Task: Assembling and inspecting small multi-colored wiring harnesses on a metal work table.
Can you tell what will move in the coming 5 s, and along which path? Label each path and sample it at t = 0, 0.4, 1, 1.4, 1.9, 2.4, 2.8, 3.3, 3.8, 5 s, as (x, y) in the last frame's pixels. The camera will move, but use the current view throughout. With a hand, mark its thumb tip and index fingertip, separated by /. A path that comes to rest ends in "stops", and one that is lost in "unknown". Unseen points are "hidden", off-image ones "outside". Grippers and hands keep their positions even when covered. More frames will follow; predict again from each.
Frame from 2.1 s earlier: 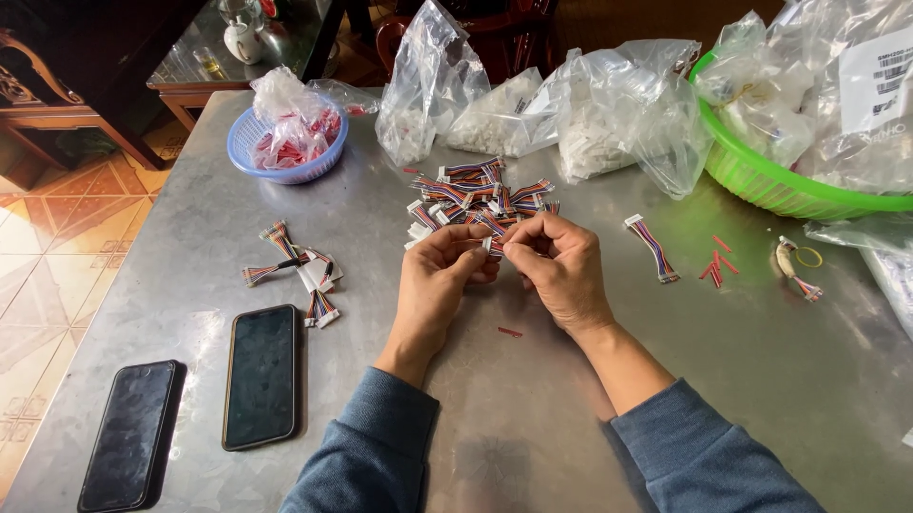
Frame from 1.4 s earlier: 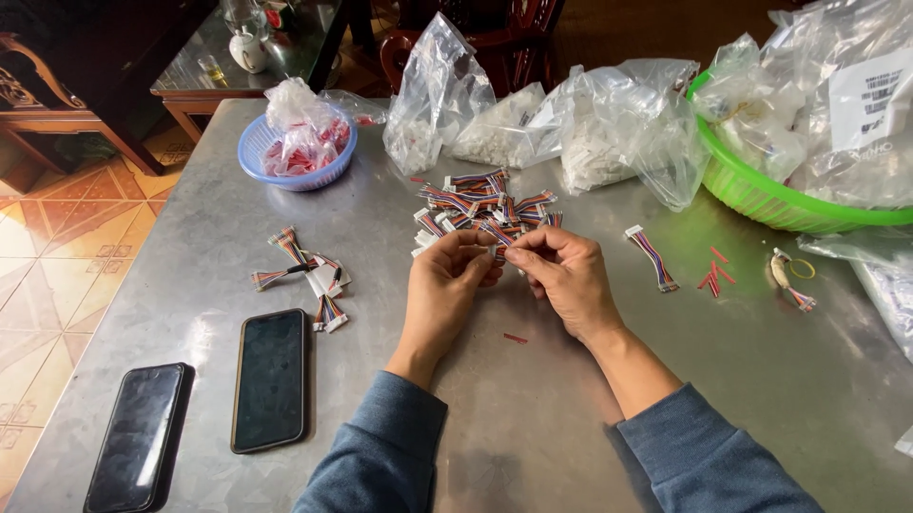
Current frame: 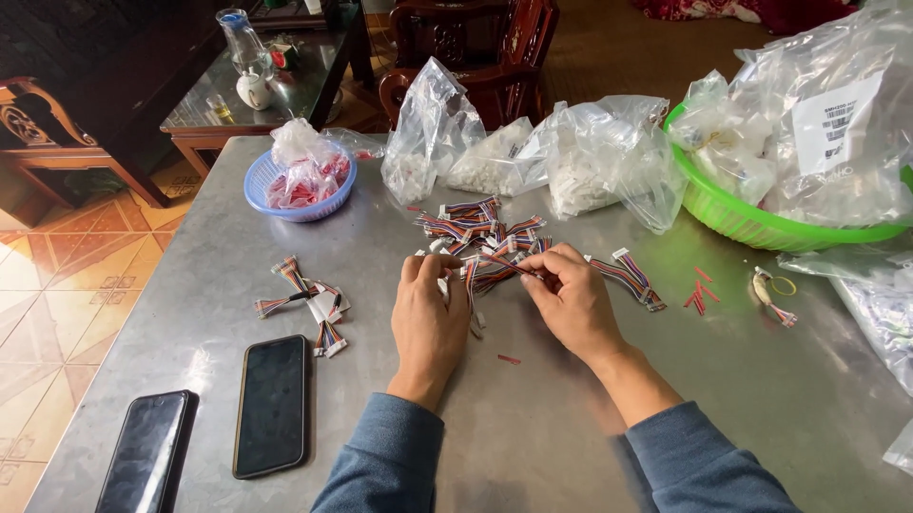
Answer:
multi-colored wire harness with white connectors: (511, 265) (509, 249) (497, 265) (491, 268) (496, 268) (510, 255) (503, 256) (515, 274) (511, 266) (535, 276)
multi-colored wire harness with white connectors: hidden hidden (450, 269) (450, 264) (423, 259) stops
left hand: (456, 282)/(460, 270) (481, 293)/(484, 277) (484, 265)/(464, 254) (461, 262)/(452, 252) (402, 253)/(399, 251) (502, 279)/(500, 279) (492, 285)/(500, 285) (515, 307)/(525, 314) (508, 289)/(519, 299) (496, 293)/(493, 281)
right hand: (526, 279)/(521, 268) (513, 272)/(518, 271) (487, 291)/(488, 279) (483, 296)/(477, 288) (501, 291)/(500, 290) (503, 269)/(506, 268) (501, 275)/(501, 278) (506, 269)/(511, 269) (526, 248)/(520, 260) (514, 261)/(520, 260)

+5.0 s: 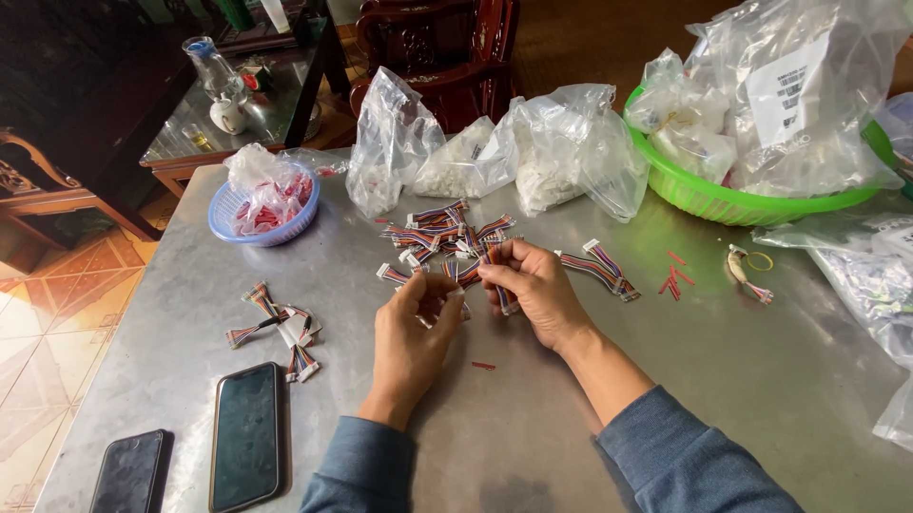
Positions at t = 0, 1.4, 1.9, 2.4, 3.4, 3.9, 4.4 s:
multi-colored wire harness with white connectors: (499, 281) (476, 274) stops
left hand: (459, 302)/(456, 290) (452, 292)/(456, 268) (452, 287)/(454, 273) (453, 292)/(456, 265) (453, 282)/(456, 273) (456, 281)/(459, 279) (460, 292)/(461, 272)
right hand: (476, 267)/(483, 265) (463, 294)/(469, 285) (462, 289)/(467, 283) (463, 285)/(470, 285) (451, 291)/(455, 285) (465, 283)/(471, 278) (475, 286)/(484, 281)

